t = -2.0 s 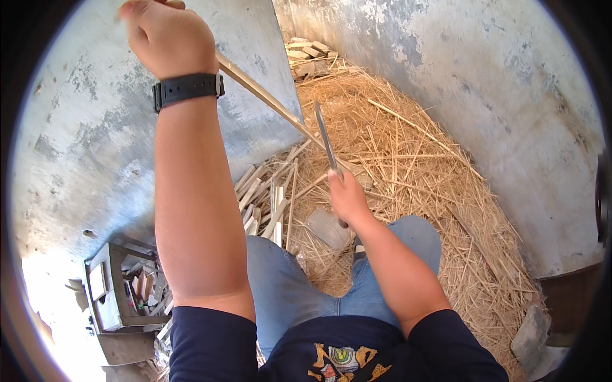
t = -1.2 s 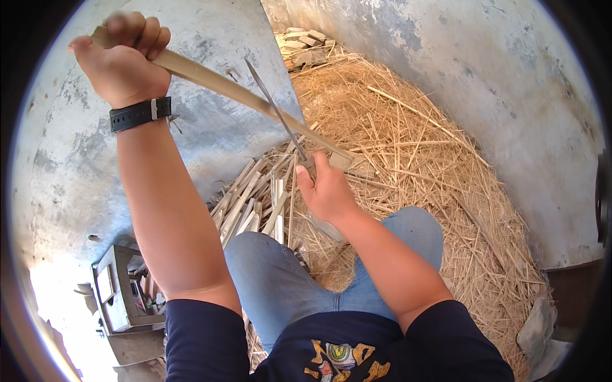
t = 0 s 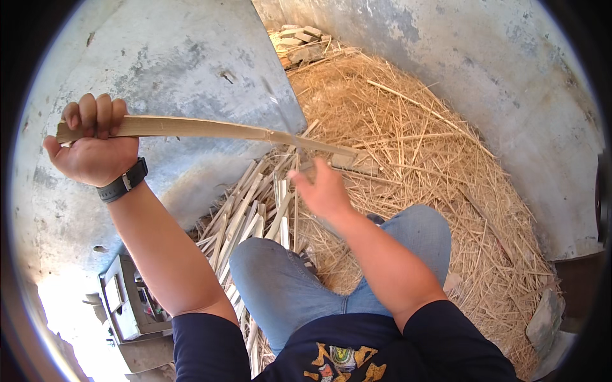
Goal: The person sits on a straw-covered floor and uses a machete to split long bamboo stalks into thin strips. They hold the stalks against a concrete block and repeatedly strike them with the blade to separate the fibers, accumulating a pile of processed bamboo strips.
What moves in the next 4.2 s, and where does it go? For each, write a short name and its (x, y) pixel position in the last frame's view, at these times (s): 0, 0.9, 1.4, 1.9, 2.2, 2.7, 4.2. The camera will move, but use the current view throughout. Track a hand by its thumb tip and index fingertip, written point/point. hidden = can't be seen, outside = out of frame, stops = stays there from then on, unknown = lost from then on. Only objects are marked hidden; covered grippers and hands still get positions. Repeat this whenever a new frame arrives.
long flat bamboo strip: (229, 131) (224, 160) (232, 156) (315, 110) (334, 106) (241, 126) (232, 153)
machete with wooden handle: (298, 148) (312, 153) (335, 82) (381, 64) (384, 57) (238, 165) (260, 114)
left hand: (52, 135)/(77, 126) (50, 218)/(70, 223) (73, 278)/(84, 274) (215, 189)/(180, 168) (245, 192)/(241, 185) (198, 251)/(198, 261) (209, 237)/(203, 246)
right hand: (297, 175)/(307, 173) (315, 191)/(322, 180) (306, 114)/(316, 110) (346, 90)/(355, 86) (347, 96)/(353, 87) (299, 150)/(295, 140) (306, 150)/(308, 139)

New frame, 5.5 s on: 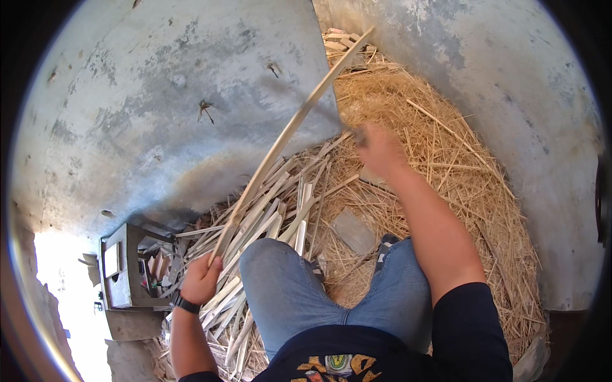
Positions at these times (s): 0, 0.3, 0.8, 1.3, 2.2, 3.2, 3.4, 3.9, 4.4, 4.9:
long flat bamboo strip: (279, 145) (290, 155) (289, 166) (290, 157) (301, 145) (290, 155) (280, 157) (283, 166) (268, 162) (278, 176)
machete with wooden handle: (320, 111) (280, 181) (286, 168) (269, 201) (329, 109) (276, 167) (298, 143) (341, 101) (351, 93) (377, 77)
left hand: (222, 259)/(221, 268) (216, 276)/(212, 285) (214, 284)/(211, 294) (217, 268)/(214, 277) (242, 261)/(232, 264) (235, 304)/(226, 300) (236, 304)/(219, 299) (230, 313)/(213, 308) (215, 289)/(199, 295) (197, 291)/(189, 298)
right hand: (360, 151)/(360, 143) (335, 170)/(331, 159) (346, 176)/(341, 163) (327, 188)/(323, 180) (366, 149)/(366, 141) (332, 173)/(332, 165) (351, 158)/(349, 148) (375, 142)/(373, 133) (381, 138)/(384, 131) (388, 134)/(389, 124)

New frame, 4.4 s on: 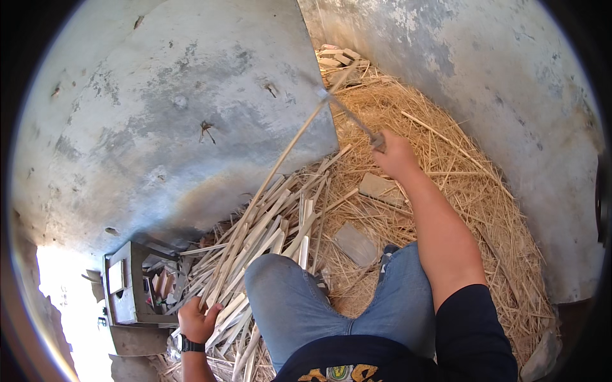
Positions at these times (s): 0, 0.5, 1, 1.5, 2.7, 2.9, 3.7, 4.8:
long flat bamboo strip: (268, 180) (278, 194) (279, 186) (291, 208) (313, 128) (318, 122) (326, 124) (332, 131)
machete with wooden handle: (344, 110) (368, 93) (364, 107) (407, 104) (312, 136) (292, 172) (289, 149) (270, 195)
left hand: (222, 304)/(205, 311) (203, 307)/(196, 315) (210, 317)/(198, 320) (206, 324)/(202, 333) (282, 239)/(263, 241) (287, 236)/(267, 235) (288, 246)/(268, 243) (280, 222)/(258, 221)
right hand: (375, 152)/(378, 144) (382, 147)/(382, 137) (387, 150)/(388, 145) (403, 139)/(410, 133) (345, 184)/(349, 180) (337, 206)/(337, 196) (346, 183)/(347, 166) (332, 203)/(327, 189)

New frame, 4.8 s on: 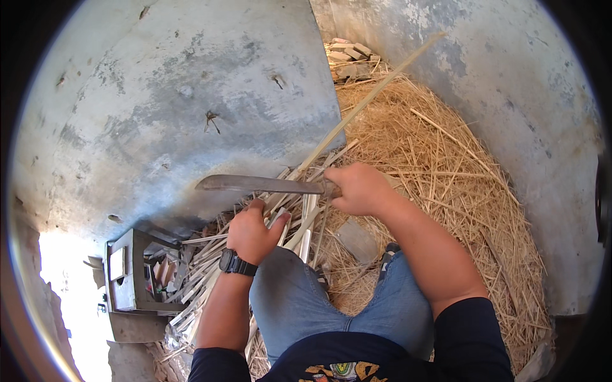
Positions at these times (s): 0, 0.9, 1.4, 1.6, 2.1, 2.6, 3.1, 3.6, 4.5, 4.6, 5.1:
long flat bamboo strip: (342, 124) (328, 143) (328, 152) (336, 154) (336, 137) (328, 131) (335, 125) (334, 129) (334, 141) (331, 138) (321, 172)
machete with wooden handle: (275, 185) (308, 147) (316, 137) (276, 207) (272, 217) (277, 196) (272, 198) (286, 159) (342, 112) (288, 177) (319, 148)
left hand: (284, 213)/(262, 211) (279, 250)/(260, 247) (261, 272)/(252, 262) (268, 269)/(250, 257) (269, 258)/(245, 259) (279, 236)/(259, 238) (289, 234)/(268, 236) (284, 233)/(264, 237) (274, 255)/(254, 263) (273, 259)/(260, 266) (291, 212)/(269, 210)
right hand: (338, 197)/(334, 183) (354, 184)/(351, 173) (364, 172)/(365, 160) (338, 203)/(335, 191) (335, 215)/(330, 200) (335, 202)/(330, 187) (329, 200)/(328, 188) (342, 187)/(340, 171) (372, 163)/(368, 149) (351, 192)/(343, 177) (369, 171)/(370, 161)

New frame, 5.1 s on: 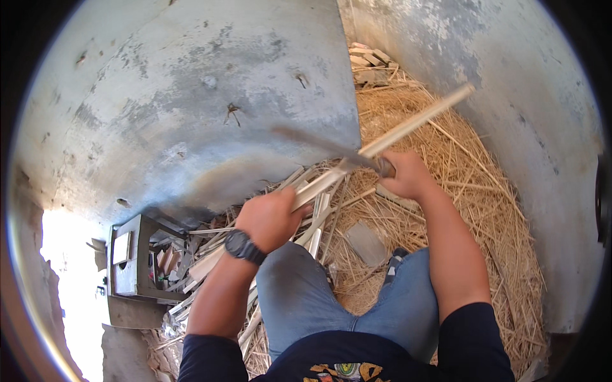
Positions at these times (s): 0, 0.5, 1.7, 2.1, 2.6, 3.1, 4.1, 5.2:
long flat bamboo strip: (339, 172) (322, 167) (275, 177) (286, 170) (297, 175) (305, 171) (297, 171) (310, 177)
machete with wooden handle: (337, 149) (348, 133) (346, 137) (334, 157) (371, 129) (380, 133) (362, 149) (346, 154)
left hand: (307, 209)/(285, 205) (308, 177)/(299, 174) (249, 191)/(249, 187) (271, 180)/(273, 174) (281, 184)/(281, 180) (294, 176)/(293, 174) (286, 177)/(286, 175) (288, 205)/(271, 207)
right hand: (384, 174)/(386, 165) (379, 175)/(380, 168) (371, 186)/(377, 179) (364, 190)/(369, 181) (375, 176)/(380, 173) (384, 170)/(389, 165) (373, 183)/(375, 170) (357, 183)/(360, 178)

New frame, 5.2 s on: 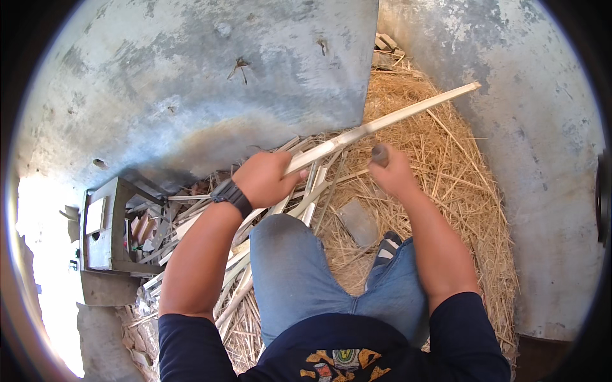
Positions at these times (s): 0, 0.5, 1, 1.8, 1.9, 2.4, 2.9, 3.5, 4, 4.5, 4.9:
long flat bamboo strip: (330, 146) (326, 132) (279, 167) (337, 155) (329, 168) (332, 168) (338, 159) (333, 156) (343, 165) (338, 157) (334, 172)
machete with wooden handle: (363, 129) (390, 102) (397, 102) (337, 152) (421, 104) (430, 97) (423, 98) (349, 139) (356, 146) (409, 114) (420, 110)
left hand: (303, 174)/(280, 175) (252, 217)/(234, 220) (210, 259)/(196, 263) (250, 258)/(225, 261) (241, 265)/(215, 267) (238, 269)/(213, 272) (249, 260)/(225, 261) (268, 242)/(244, 244) (269, 243)/(244, 243) (264, 249)/(238, 245) (237, 262)/(212, 259)
right hand: (371, 160)/(373, 155) (398, 155)/(399, 146) (412, 146)/(418, 143) (388, 168)/(392, 159) (416, 147)/(419, 142) (421, 143)/(424, 142) (417, 144)/(421, 142) (390, 168)/(394, 160) (397, 176)/(397, 159) (417, 150)/(420, 146) (423, 154)/(425, 148)

